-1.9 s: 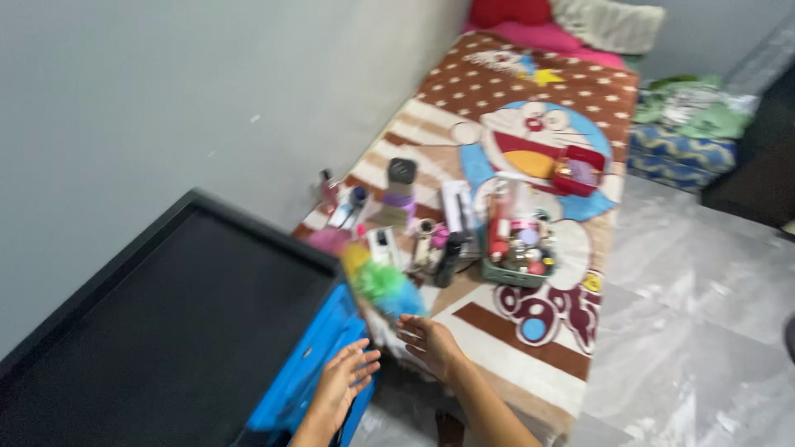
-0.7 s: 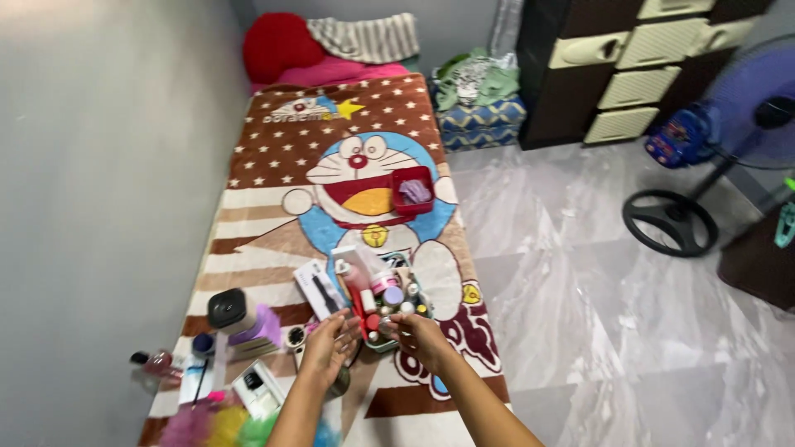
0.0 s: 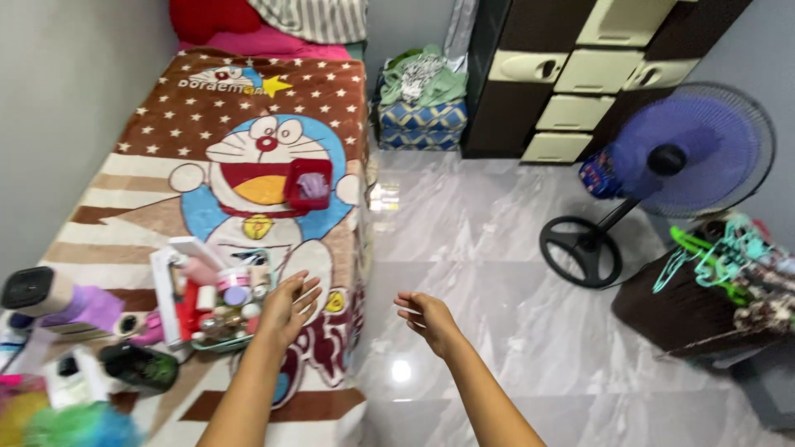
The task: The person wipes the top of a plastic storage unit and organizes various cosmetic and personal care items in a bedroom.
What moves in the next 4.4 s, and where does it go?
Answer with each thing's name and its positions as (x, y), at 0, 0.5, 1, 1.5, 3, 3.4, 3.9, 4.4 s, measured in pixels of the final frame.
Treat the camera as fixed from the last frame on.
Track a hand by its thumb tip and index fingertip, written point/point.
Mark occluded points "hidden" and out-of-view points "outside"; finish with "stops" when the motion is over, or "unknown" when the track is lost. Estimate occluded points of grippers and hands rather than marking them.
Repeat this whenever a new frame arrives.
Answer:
lilac cleaning cloth: (312, 185) (312, 185) (312, 185) (322, 186) (320, 160) (331, 160) (331, 165) (330, 167)
left hand: (299, 279)/(307, 271) (305, 245)/(310, 241) (308, 205)/(308, 203) (325, 197)/(321, 199) (323, 179)/(313, 177) (333, 165)/(325, 156) (326, 157)/(323, 162) (322, 155)/(322, 161)
right hand: (415, 295)/(401, 295) (397, 249)/(384, 253) (350, 189)/(345, 193) (345, 174)/(340, 177) (330, 155)/(314, 153) (323, 154)/(324, 171) (326, 173)/(328, 180) (322, 172)/(324, 182)

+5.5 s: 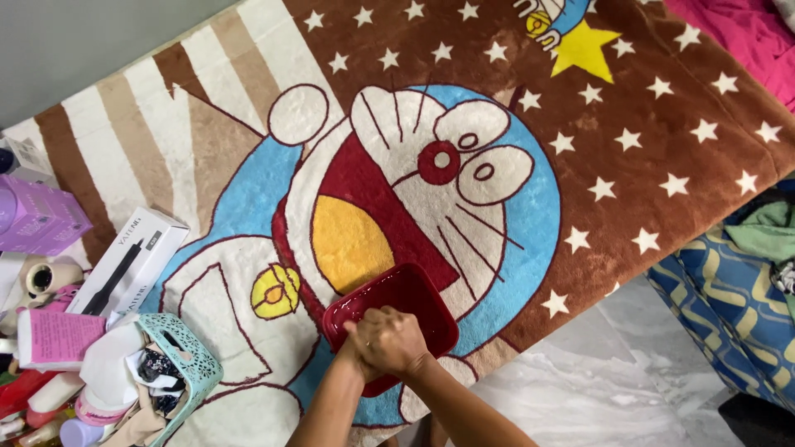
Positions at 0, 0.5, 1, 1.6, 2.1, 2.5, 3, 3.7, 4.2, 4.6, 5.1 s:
lilac cleaning cloth: (370, 344) (379, 350) (328, 358) hidden hidden outside outside outside outside outside outside
left hand: (382, 313)/(395, 319) (372, 319)/(391, 319) (294, 369)/(308, 344) unknown
right hand: (350, 322)/(369, 334) (363, 334)/(371, 333) (362, 339)/(364, 331) unknown

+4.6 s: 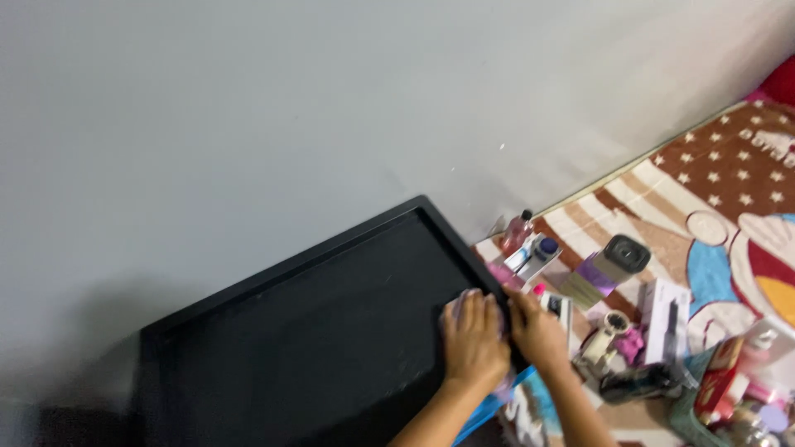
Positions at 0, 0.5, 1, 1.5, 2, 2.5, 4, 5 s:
lilac cleaning cloth: (482, 329) (250, 428) (451, 337) (289, 381) (464, 297) (236, 368) (413, 265) (344, 302)
left hand: (495, 334)/(485, 301) (442, 364)/(434, 334) (449, 322)/(438, 291) (291, 402)/(281, 373) (470, 283)/(448, 248) (342, 325)/(317, 301) (414, 255)/(407, 246) (345, 292)/(323, 269)
right hand: (511, 306)/(507, 291) (512, 307)/(509, 292) (515, 301)/(513, 290) (500, 278)/(509, 278) (502, 279)/(511, 282) (507, 282)/(514, 282) (492, 282)/(501, 290) (494, 282)/(503, 288)

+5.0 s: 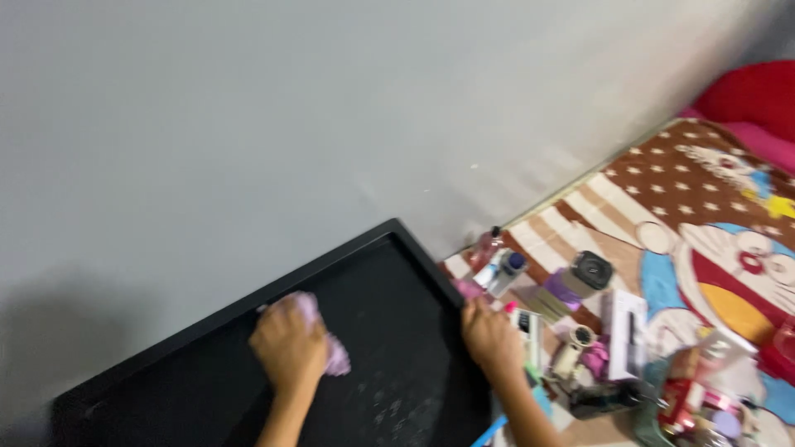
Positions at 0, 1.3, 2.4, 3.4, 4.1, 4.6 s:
lilac cleaning cloth: (313, 332) (462, 379) (136, 437) outside outside (208, 353)
left hand: (314, 320)/(289, 296) (467, 368)/(453, 329) (134, 417)/(109, 393) outside/(84, 415) outside (206, 366)/(198, 350)
right hand: (471, 305)/(479, 310) (465, 302)/(475, 304) (297, 446)/(296, 402) outside/(190, 445) outside/(193, 438) (338, 438)/(335, 419)

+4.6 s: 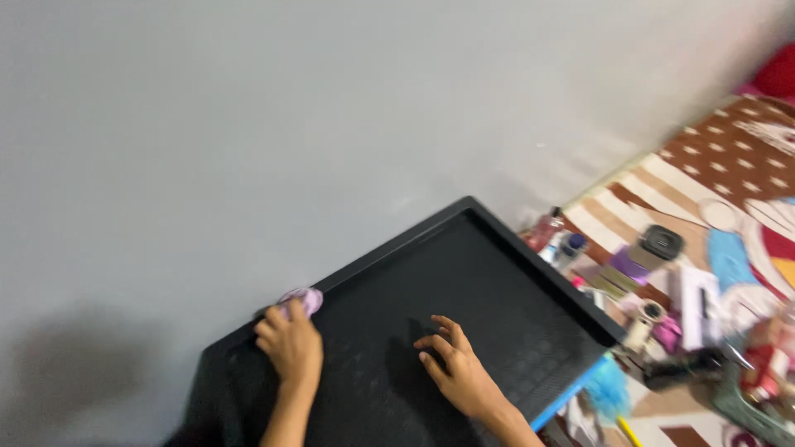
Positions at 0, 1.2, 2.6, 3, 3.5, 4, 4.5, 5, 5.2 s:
lilac cleaning cloth: (298, 303) (601, 371) outside outside outside outside outside outside outside
left hand: (298, 313)/(290, 300) (623, 404)/(618, 380) outside outside outside outside outside outside outside/(793, 289)
right hand: (422, 356)/(415, 345) (619, 393)/(613, 378) outside outside outside outside outside outside outside

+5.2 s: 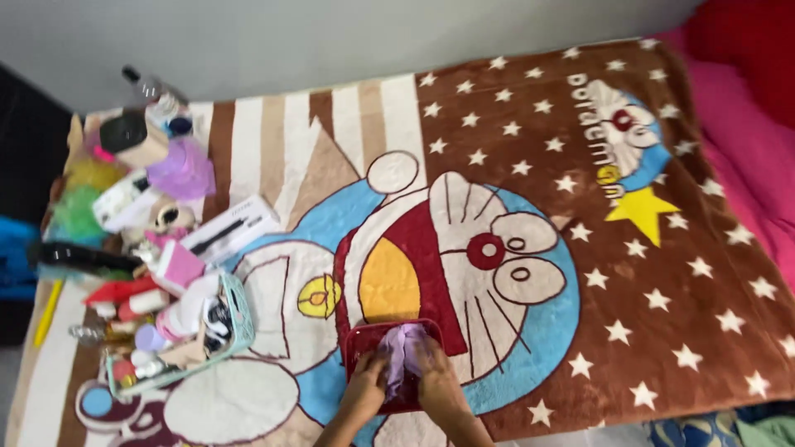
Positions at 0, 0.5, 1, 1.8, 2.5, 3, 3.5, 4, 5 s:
lilac cleaning cloth: (401, 353) (401, 348) (391, 365) (404, 355) (415, 368) (407, 366) (393, 365) (330, 379) (142, 423)
left hand: (382, 374)/(388, 354) (388, 376)/(394, 360) (372, 387)/(380, 372) (416, 377)/(390, 333) (436, 380)/(423, 351) (392, 332)/(400, 349) (382, 354)/(388, 352) (400, 357)/(405, 362) (80, 445)/(111, 413)
right hand: (429, 379)/(426, 342) (422, 384)/(410, 362) (415, 366)/(405, 345) (420, 366)/(410, 327) (403, 346)/(395, 337) (413, 345)/(405, 351) (401, 322)/(400, 338) (375, 347)/(388, 353) (187, 410)/(205, 383)

